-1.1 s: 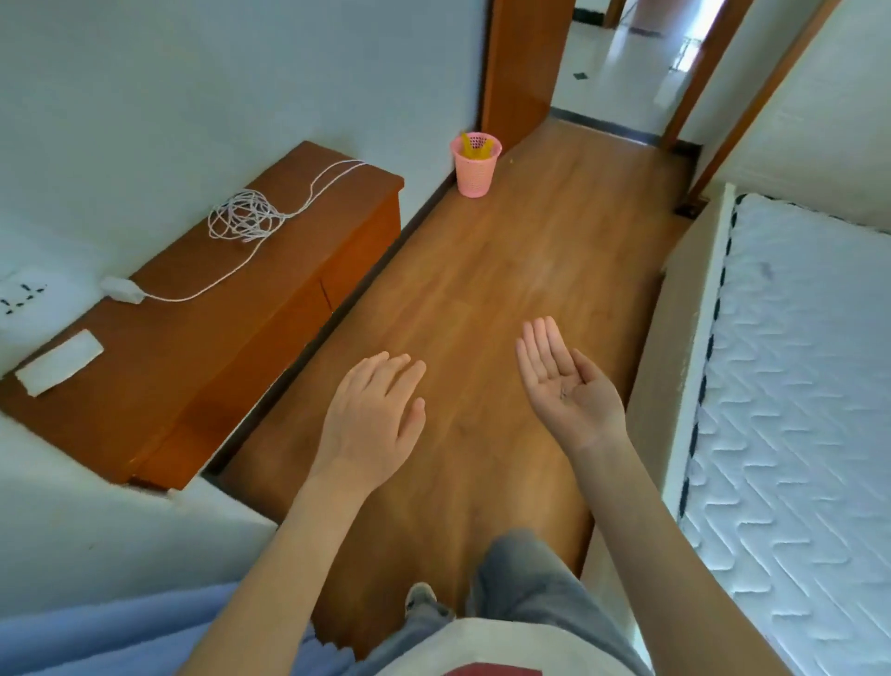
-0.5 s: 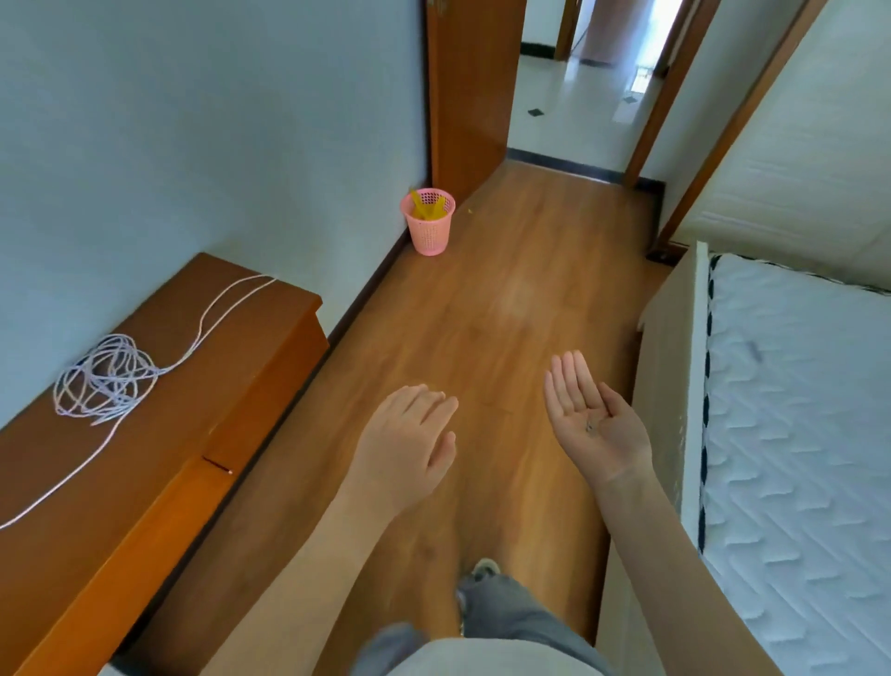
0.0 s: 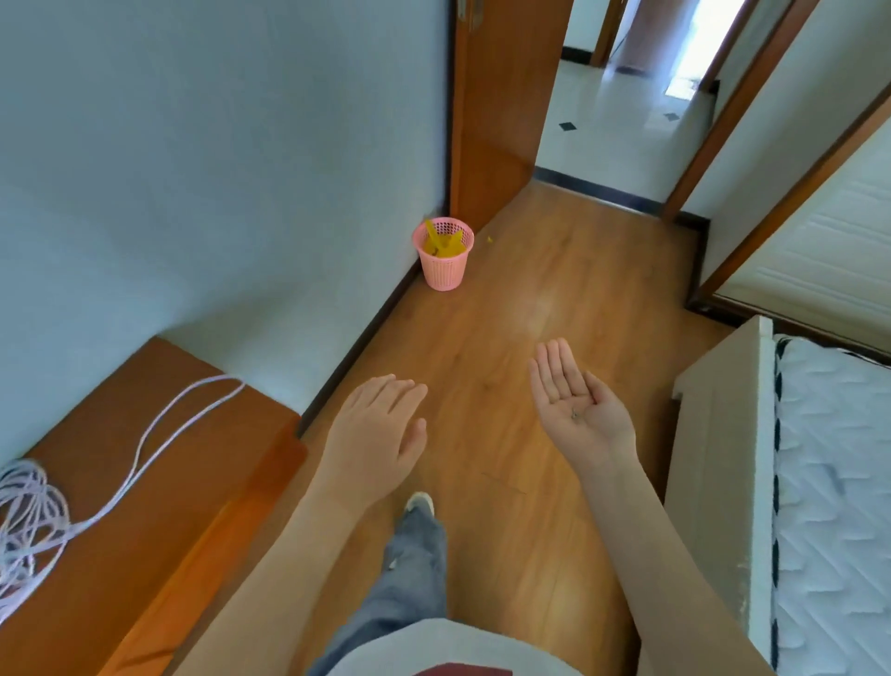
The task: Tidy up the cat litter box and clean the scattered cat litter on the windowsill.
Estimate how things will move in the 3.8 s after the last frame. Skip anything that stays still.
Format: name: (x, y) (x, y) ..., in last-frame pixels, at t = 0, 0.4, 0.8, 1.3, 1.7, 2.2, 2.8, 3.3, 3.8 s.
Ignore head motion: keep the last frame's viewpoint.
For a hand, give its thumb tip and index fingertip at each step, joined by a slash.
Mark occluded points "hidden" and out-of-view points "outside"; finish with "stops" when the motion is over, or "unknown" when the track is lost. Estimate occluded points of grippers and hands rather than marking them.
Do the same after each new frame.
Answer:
small bits of cat litter: (578, 418) (539, 244) (545, 151) (504, 143) (470, 179) (460, 226) hidden hidden hidden
left hand: (422, 419)/(420, 397) (422, 231)/(423, 231) (454, 149)/(448, 163) (443, 145)/(440, 144) (428, 192)/(427, 184) (434, 232)/(433, 232) (447, 251)/(448, 254) (445, 251)/(446, 255) (441, 239)/(439, 238)
right hand: (582, 377)/(550, 349) (546, 215)/(526, 190) (546, 132)/(528, 117) (502, 134)/(486, 127) (468, 174)/(454, 167) (457, 222)/(445, 221) (436, 237)/(436, 249) (440, 241)/(433, 244) (443, 231)/(439, 235)

